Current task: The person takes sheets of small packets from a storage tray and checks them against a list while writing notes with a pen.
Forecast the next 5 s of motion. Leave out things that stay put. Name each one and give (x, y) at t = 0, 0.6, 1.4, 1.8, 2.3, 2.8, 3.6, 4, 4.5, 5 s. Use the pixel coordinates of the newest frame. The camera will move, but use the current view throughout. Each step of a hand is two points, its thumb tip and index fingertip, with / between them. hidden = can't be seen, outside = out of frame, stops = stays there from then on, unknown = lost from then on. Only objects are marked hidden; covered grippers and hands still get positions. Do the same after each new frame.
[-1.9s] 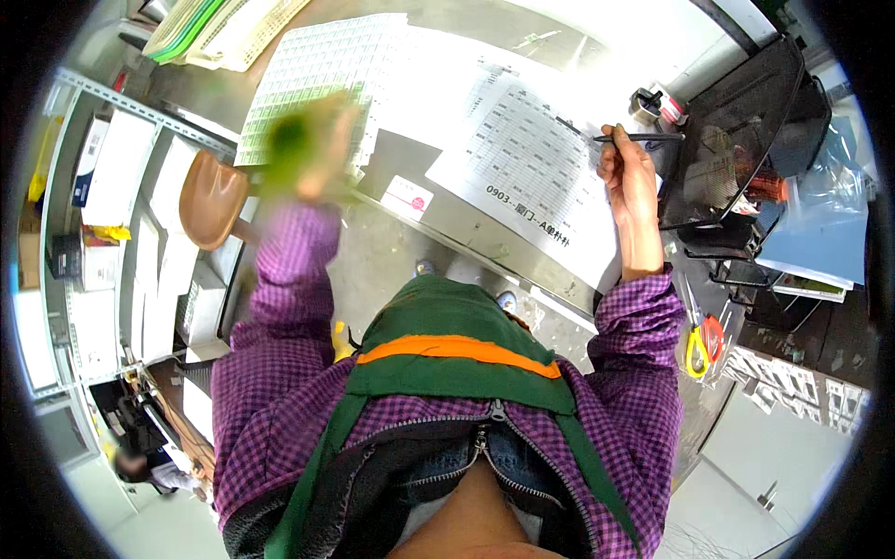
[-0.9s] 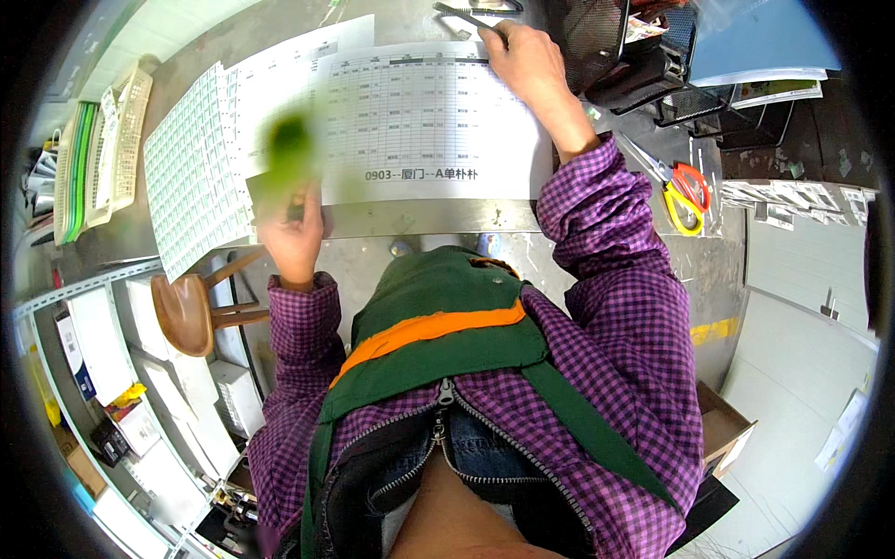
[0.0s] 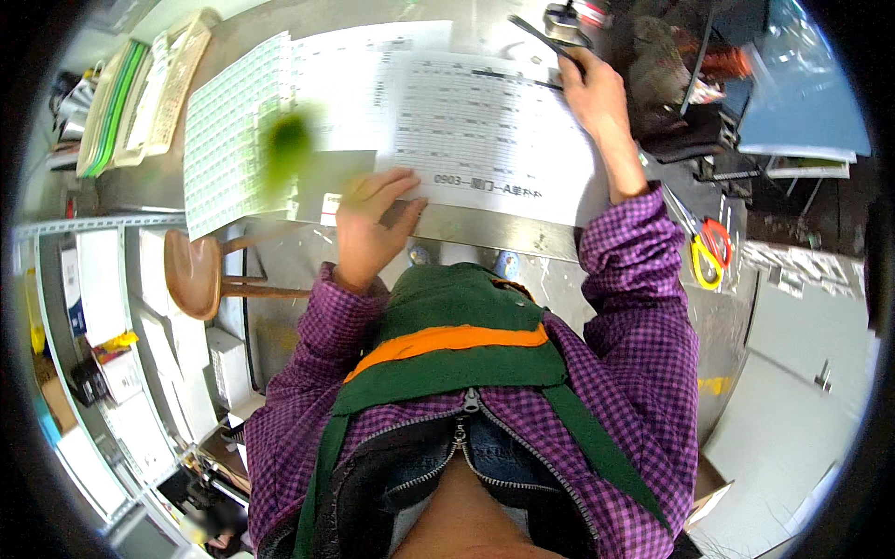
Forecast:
black pen: (544, 41) (540, 47) (528, 68) (526, 69) (523, 65) (520, 64) (514, 53) (516, 54) (513, 61) (505, 65)
printed list with bold heading: (492, 140) (500, 143) (492, 164) (487, 153) stops
left hand: (411, 198)/(408, 175) (405, 183)/(397, 176) (413, 188)/(404, 194) (414, 188)/(405, 192) (375, 164)/(375, 145) (349, 122)/(356, 107) (530, 216)/(530, 178) (533, 214)/(532, 178) (529, 209)/(528, 180) (521, 199)/(523, 174)
right hand: (564, 60)/(566, 54) (559, 66)/(565, 60) (549, 79)/(554, 72) (546, 81)/(551, 73) (545, 77)/(548, 70) (542, 76)/(543, 69) (539, 70)/(540, 64) (539, 71)/(541, 64) (533, 74)/(538, 66) (527, 83)/(534, 68)

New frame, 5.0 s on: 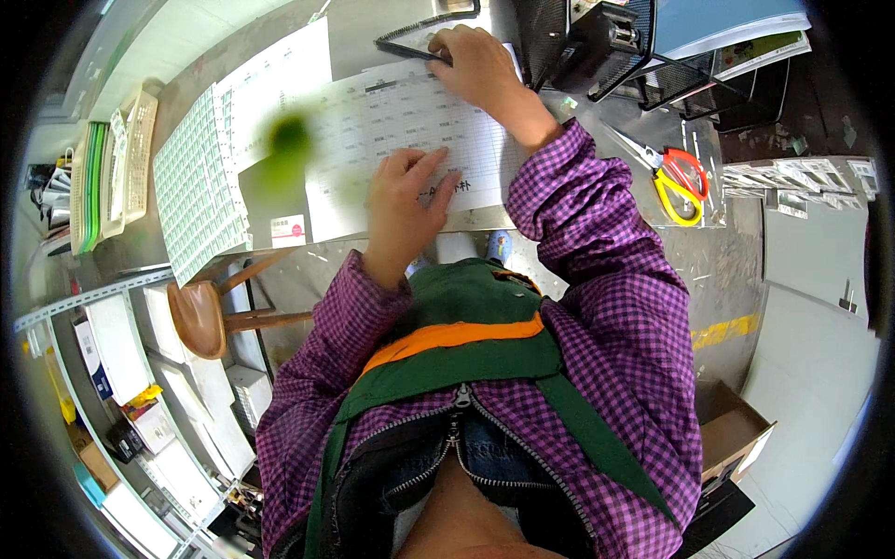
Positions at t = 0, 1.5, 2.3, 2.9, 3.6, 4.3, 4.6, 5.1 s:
white cardboard drawer tray: hidden hidden hidden hidden (860, 174) (860, 201) (860, 211) (860, 225)
left hand: (449, 179)/(443, 153) (478, 338)/(472, 329) (635, 284)/(630, 272) (686, 244)/(693, 236) (685, 201)/(684, 188) (681, 198)/(680, 183) (679, 197)/(680, 184) (669, 197)/(673, 187)
right hand: (433, 62)/(439, 46) (584, 342)/(582, 329) (823, 232)/(819, 192) unknown

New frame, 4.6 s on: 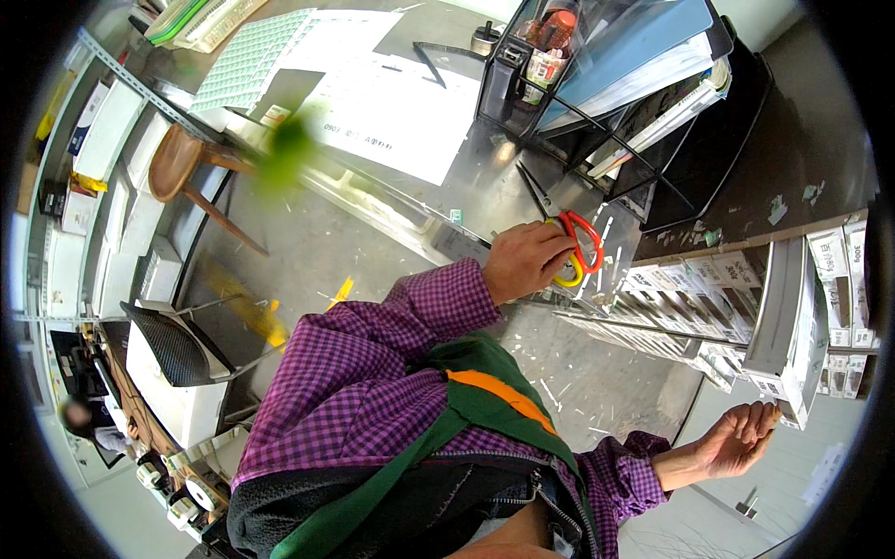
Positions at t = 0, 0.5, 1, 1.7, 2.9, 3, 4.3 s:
white cardboard drawer tray: (786, 335) (787, 349) (778, 410) (762, 438) stops
white backing paper pieces: hidden (785, 319) (785, 319) (782, 319) (814, 335) (812, 335) (832, 364)
left hand: (567, 256)/(573, 243) (556, 248)/(563, 240) (546, 235)/(551, 227) (774, 318)/(793, 303) (818, 347)/(841, 355) (816, 346)/(842, 354) unknown
right hand: (768, 434)/(779, 414) (759, 440)/(776, 405) (707, 484)/(725, 456) (772, 411)/(803, 352) (785, 388)/(811, 360) (783, 379)/(806, 353) (768, 440)/(778, 402)

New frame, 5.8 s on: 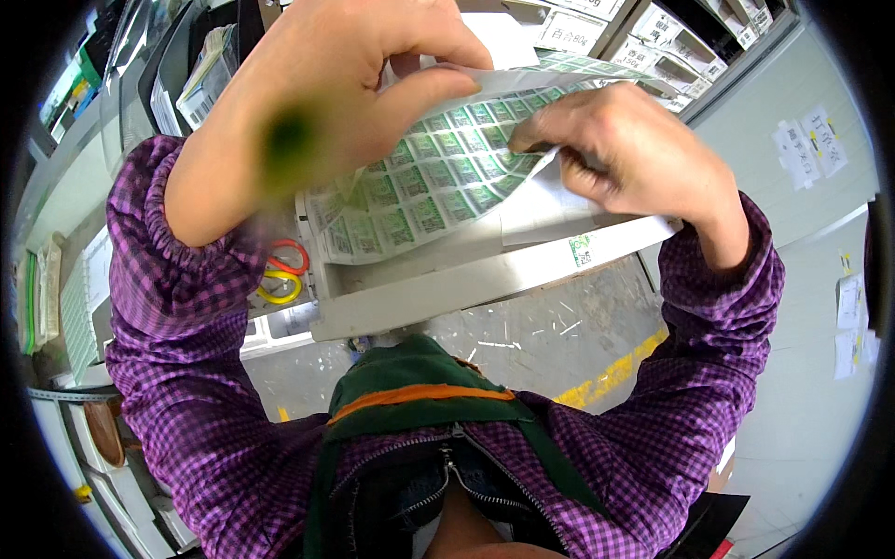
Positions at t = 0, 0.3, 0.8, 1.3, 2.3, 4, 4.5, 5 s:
bunch of green-printed label sheets: (454, 161) (461, 157) (511, 153) (500, 168) (450, 147) (470, 172) (442, 157) (484, 145)
white backing paper pieces: (492, 39) (495, 53) (499, 77) (499, 70) (475, 35) (511, 35) (506, 26) (501, 19)
left hand: (458, 83)/(482, 73) (463, 86)/(541, 92) (438, 219)/(499, 160) (429, 230)/(508, 145) (421, 80)/(437, 60) (426, 98)/(515, 94) (423, 57)/(499, 59) (451, 109)/(504, 78)
right hand: (573, 170)/(521, 137) (571, 197)/(528, 148) (561, 206)/(547, 162) (581, 189)/(544, 175) (557, 200)/(502, 168) (563, 210)/(518, 192) (568, 149)/(518, 131) (587, 94)/(558, 69)

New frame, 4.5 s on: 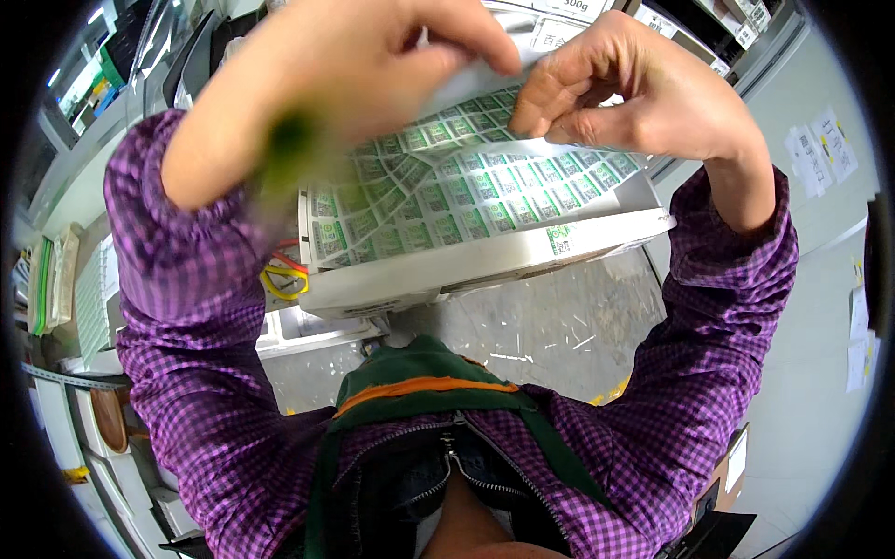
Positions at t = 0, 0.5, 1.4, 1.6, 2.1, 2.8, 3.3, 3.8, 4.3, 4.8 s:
bunch of green-printed label sheets: (454, 147) (491, 139) (501, 139) (500, 145) (494, 146) (536, 146) (505, 175) (479, 145) (485, 152) (490, 157)
white backing paper pieces: (510, 33) (506, 27) (485, 45) (490, 48) (482, 40) (498, 27) (489, 43) (472, 33) (476, 59) (462, 135)
left hand: (438, 60)/(505, 62) (463, 106)/(510, 79) (431, 190)/(500, 119) (435, 179)/(495, 118) (452, 93)/(472, 81) (458, 117)/(517, 91) (466, 132)/(511, 103) (453, 108)/(478, 90) (471, 142)/(496, 122) (435, 128)/(493, 78)
right hand: (571, 144)/(524, 127) (587, 94)/(560, 72) (576, 149)/(545, 112) (575, 153)/(544, 117) (596, 176)/(560, 136) (614, 83)/(618, 65) (564, 211)/(517, 157) (562, 148)/(559, 128) (584, 159)/(578, 146) (607, 144)/(586, 133)

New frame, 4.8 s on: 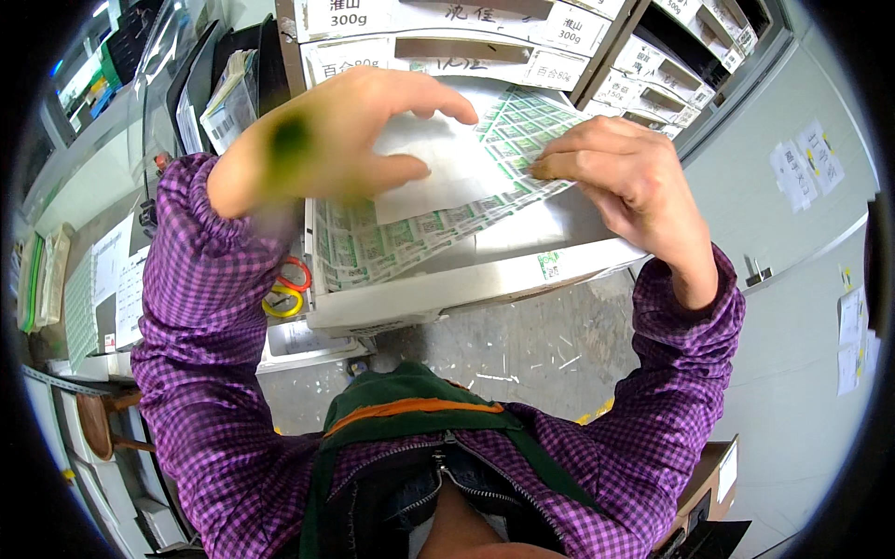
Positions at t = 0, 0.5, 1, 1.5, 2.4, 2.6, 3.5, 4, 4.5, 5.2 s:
white cardboard drawer tray: (473, 235) (473, 235) (473, 235) (473, 235) (473, 235) (473, 235) (473, 235) (473, 235) (416, 154) (389, 75)
bunch of green-printed label sheets: (461, 189) (486, 226) (525, 247) (519, 235) (655, 91) (657, 27) (699, 140) (697, 154) (707, 154) (683, 166)
white backing paper pieces: (436, 168) (485, 175) (506, 179) (504, 162) (530, 198) (493, 160) (531, 179) (471, 63) (369, 120) hidden
left hand: (411, 161)/(466, 113) (406, 180)/(459, 120) (429, 190)/(501, 117) (433, 158)/(514, 114) (418, 149)/(437, 134) (397, 157)/(421, 119) (505, 182)/(536, 139) (424, 32)/(434, 15) (338, 303)/(376, 214) (327, 88)/(332, 61)
right hand: (575, 174)/(553, 165) (651, 165)/(634, 156) (666, 154)/(651, 138) (646, 151)/(624, 137) (772, 83)/(768, 70) (767, 63)/(762, 54) (732, 115)/(728, 103) (731, 139)/(728, 126) (717, 159)/(713, 146) (700, 200)/(696, 188)

